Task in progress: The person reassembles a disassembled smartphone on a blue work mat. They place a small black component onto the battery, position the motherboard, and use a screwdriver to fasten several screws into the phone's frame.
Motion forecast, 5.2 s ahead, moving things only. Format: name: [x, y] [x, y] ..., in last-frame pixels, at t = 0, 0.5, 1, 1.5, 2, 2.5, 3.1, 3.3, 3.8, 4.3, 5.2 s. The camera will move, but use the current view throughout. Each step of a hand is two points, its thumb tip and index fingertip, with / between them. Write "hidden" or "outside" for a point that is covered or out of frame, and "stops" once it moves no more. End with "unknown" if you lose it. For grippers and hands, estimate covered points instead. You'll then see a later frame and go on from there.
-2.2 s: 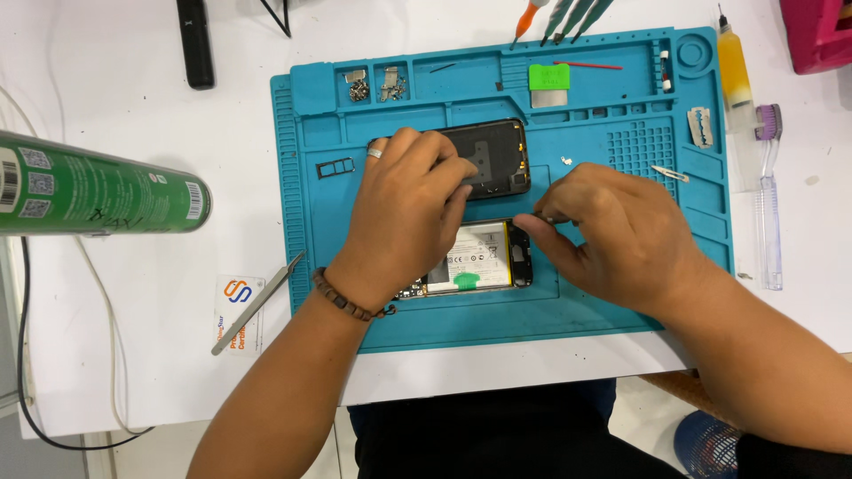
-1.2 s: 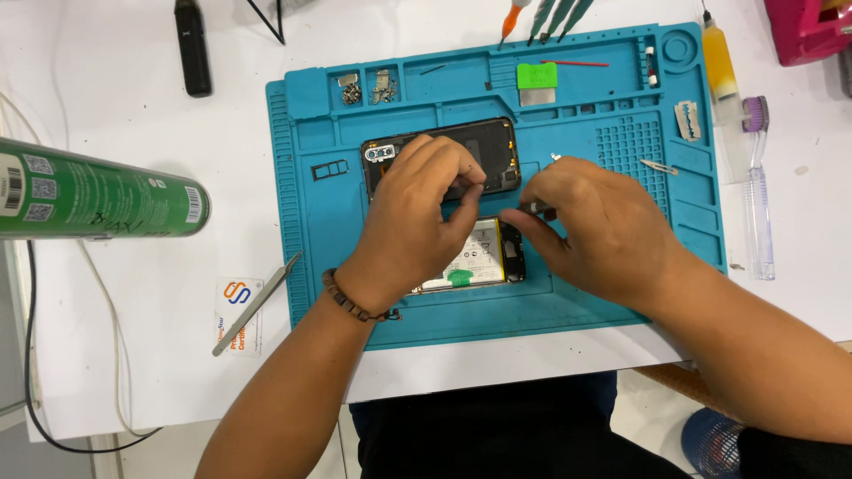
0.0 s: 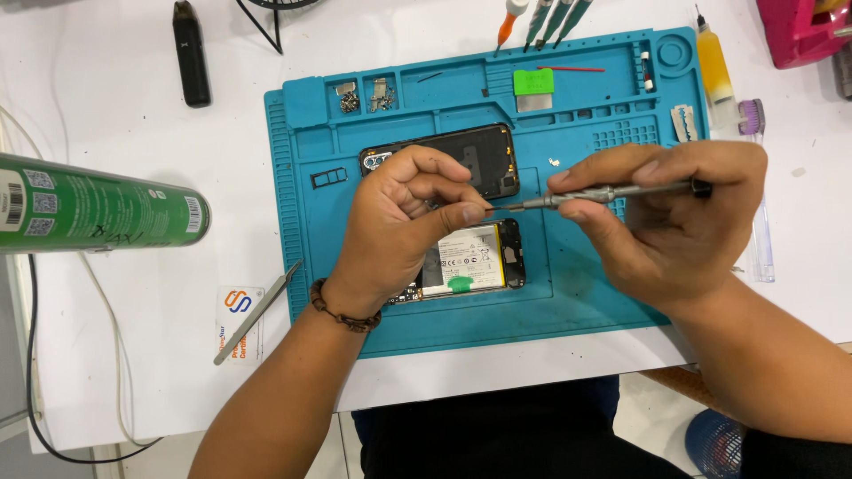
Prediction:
silver precision screwdriver: [602, 194] [596, 196] [558, 214] [545, 225] [538, 235] [535, 232] [535, 231] [542, 234] [537, 234] [532, 235] [540, 230]
left hand: [479, 209]/[465, 177] [496, 217]/[488, 177] [474, 217]/[478, 201] [461, 200]/[463, 190] [483, 189]/[483, 189] [462, 180]/[465, 206] [477, 179]/[478, 200] [469, 178]/[470, 208] [480, 188]/[483, 198] [484, 183]/[479, 206] [488, 183]/[481, 202]
right hand: [568, 209]/[656, 179] [562, 213]/[631, 177] [532, 221]/[548, 194] [519, 233]/[541, 219] [507, 244]/[545, 223] [531, 229]/[539, 231] [533, 235]/[539, 228] [513, 239]/[548, 224] [524, 240]/[541, 232] [508, 250]/[536, 223] [516, 240]/[534, 216]

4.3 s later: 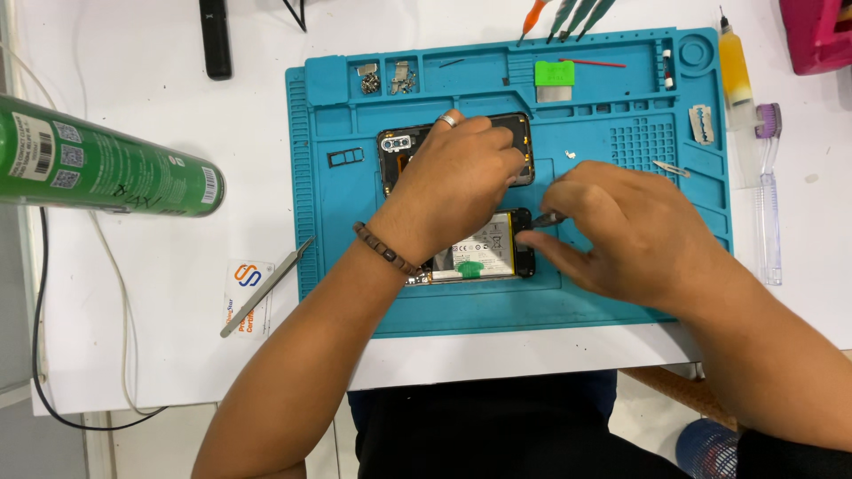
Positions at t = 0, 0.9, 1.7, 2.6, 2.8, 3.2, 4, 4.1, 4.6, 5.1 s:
silver precision screwdriver: [549, 220] [557, 215] [551, 218] [644, 178] [631, 189] [589, 205] [572, 214] [567, 220] [557, 227] [563, 229]
left hand: [501, 170]/[494, 193] [504, 170]/[496, 189] [516, 170]/[504, 174] [513, 180]/[500, 137] [520, 182]/[505, 141] [519, 185]/[524, 151] [478, 170]/[484, 157] [474, 170]/[481, 160] [495, 179]/[498, 184] [493, 170]/[484, 187]
right hand: [523, 234]/[554, 206] [532, 225]/[553, 200] [535, 227]/[550, 208] [601, 195]/[705, 175] [591, 208]/[670, 198] [565, 219]/[591, 191] [550, 224]/[566, 205] [541, 228]/[569, 211] [528, 236]/[569, 218] [546, 219]/[584, 238]

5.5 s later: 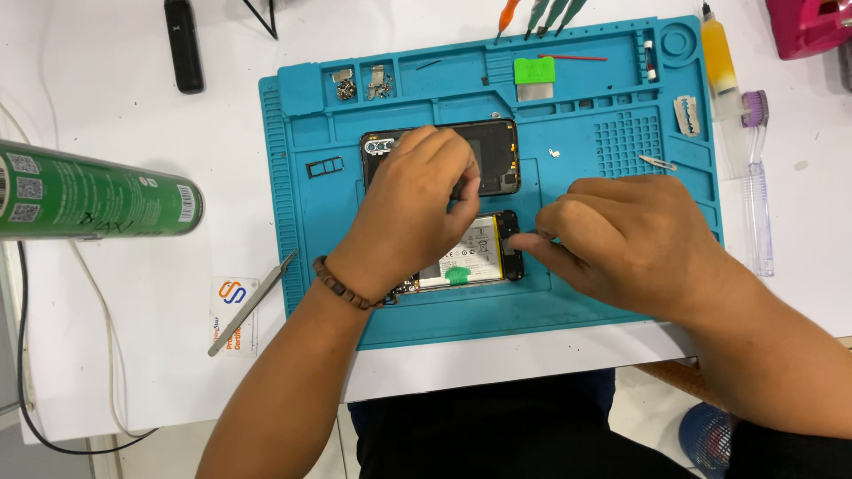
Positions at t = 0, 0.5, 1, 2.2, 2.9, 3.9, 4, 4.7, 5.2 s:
silver precision screwdriver: [551, 238] [546, 236] [541, 234] [635, 166] [626, 176] [617, 192] [614, 197] [548, 235] [532, 251]
left hand: [468, 176]/[463, 189] [477, 207]/[497, 186] [481, 193]/[499, 181] [492, 190]/[483, 163] [496, 196]/[484, 173] [512, 206]/[504, 193] [520, 216]/[515, 198] [444, 166]/[448, 155] [437, 169]/[442, 168]
right hand: [513, 240]/[558, 233] [548, 228]/[548, 234] [514, 240]/[559, 230] [597, 182]/[685, 152] [590, 199]/[678, 172] [583, 211]/[661, 184] [574, 213]/[646, 188] [537, 238]/[561, 230] [513, 262]/[559, 254]

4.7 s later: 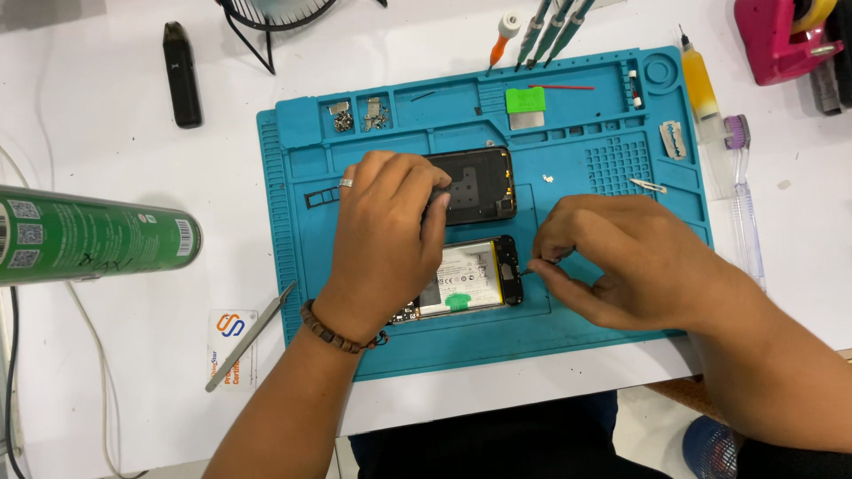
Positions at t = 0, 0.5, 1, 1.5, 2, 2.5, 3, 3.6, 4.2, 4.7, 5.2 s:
silver precision screwdriver: [546, 263] [531, 280] [526, 281] [529, 280] [531, 279] [534, 280] [537, 281] [544, 280] [612, 225] [619, 214] [619, 225]
left hand: [441, 196]/[445, 186] [434, 198]/[438, 197] [476, 207]/[481, 213] [472, 197]/[471, 209] [475, 216]/[486, 209] [481, 235]/[504, 223] [494, 231]/[499, 201] [501, 235]/[501, 206] [500, 236]/[496, 208] [498, 239]/[490, 204] [496, 238]/[485, 203]
right hand: [535, 265]/[559, 258] [513, 290]/[558, 282] [544, 279]/[544, 286] [522, 276]/[576, 295] [518, 290]/[546, 276] [522, 282]/[556, 286] [526, 286]/[545, 273] [522, 283]/[548, 279] [582, 236]/[655, 208] [581, 221]/[663, 196] [587, 238]/[668, 217]

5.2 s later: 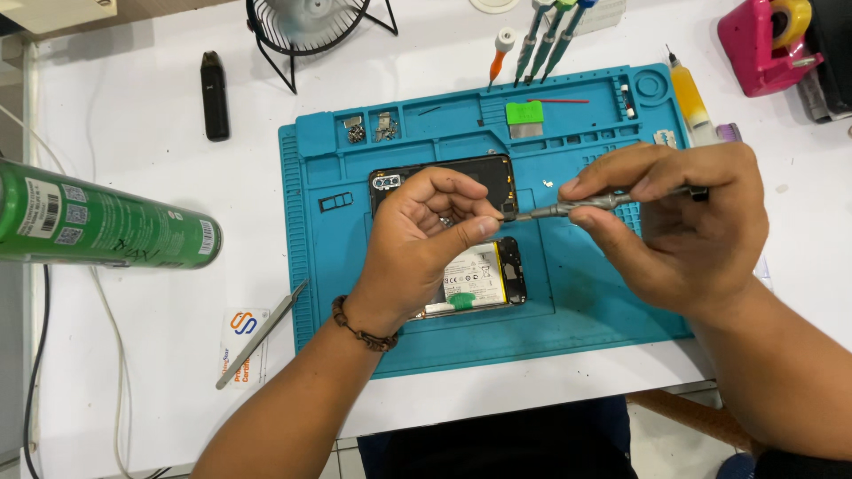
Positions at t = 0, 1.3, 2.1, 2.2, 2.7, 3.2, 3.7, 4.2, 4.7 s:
silver precision screwdriver: [606, 202] [557, 261] [514, 301] [513, 302] [512, 302] [511, 303] [509, 303] [517, 302] [525, 300]
left hand: [494, 224]/[483, 192] [447, 186]/[445, 173] [434, 197]/[436, 192] [430, 199]/[437, 198] [452, 210]/[454, 214] [444, 199]/[438, 208] [426, 189]/[430, 184] [424, 203]/[421, 182] [392, 215]/[375, 188]
right hand: [578, 219]/[648, 189] [525, 273]/[545, 258] [499, 316]/[541, 304] [495, 335]/[538, 304] [520, 311]/[539, 319] [504, 321]/[530, 310] [500, 313]/[539, 305] [516, 309]/[527, 309] [509, 314]/[522, 295]

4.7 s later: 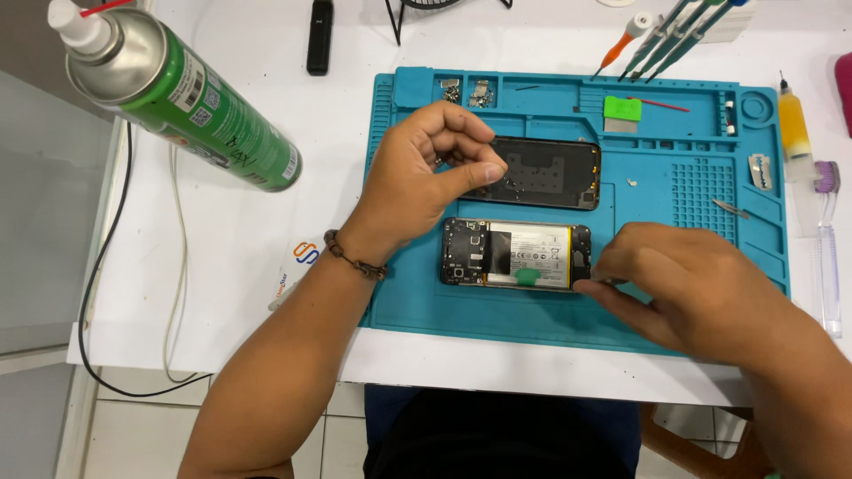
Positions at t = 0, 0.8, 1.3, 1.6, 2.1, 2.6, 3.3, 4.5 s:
silver precision screwdriver: [608, 281] [639, 165] [621, 178] [620, 165] [527, 187] [525, 187] [505, 198] [492, 204]
left hand: [500, 169]/[489, 140] [505, 175]/[499, 145] [518, 178]/[506, 157] [511, 184]/[511, 143] [458, 221]/[437, 212] [454, 226]/[437, 214] [458, 228]/[443, 211] [457, 232]/[445, 212]
right hand: [585, 292]/[608, 274] [615, 165]/[689, 151] [595, 193]/[665, 175] [597, 173]/[657, 150] [506, 201]/[519, 163] [503, 199]/[515, 166] [477, 219]/[494, 176] [470, 229]/[490, 183]

